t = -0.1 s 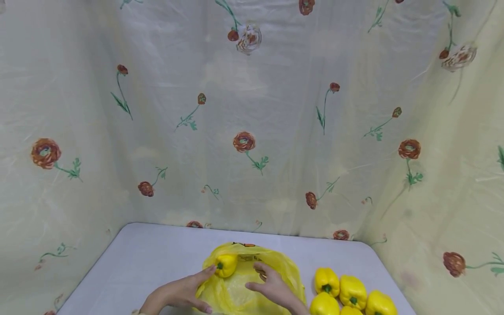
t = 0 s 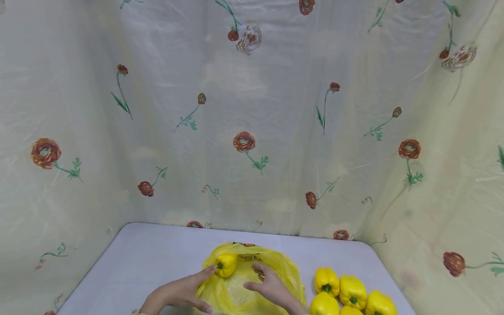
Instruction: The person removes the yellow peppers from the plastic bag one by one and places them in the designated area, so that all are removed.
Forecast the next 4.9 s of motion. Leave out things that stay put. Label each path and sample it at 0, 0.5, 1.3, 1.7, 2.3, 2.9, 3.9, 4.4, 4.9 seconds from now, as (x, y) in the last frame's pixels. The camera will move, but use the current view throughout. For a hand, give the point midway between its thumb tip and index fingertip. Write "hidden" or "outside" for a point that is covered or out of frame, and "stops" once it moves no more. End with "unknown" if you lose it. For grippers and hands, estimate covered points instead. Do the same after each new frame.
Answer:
yellow bell pepper: (226, 265) (226, 265) (226, 265) (226, 265) (227, 265) (226, 266) (231, 277) (234, 285) (238, 292)
right hand: (253, 265) (246, 264) (239, 261) (238, 257) (238, 255) (238, 255) (243, 266) (245, 273) (248, 279)

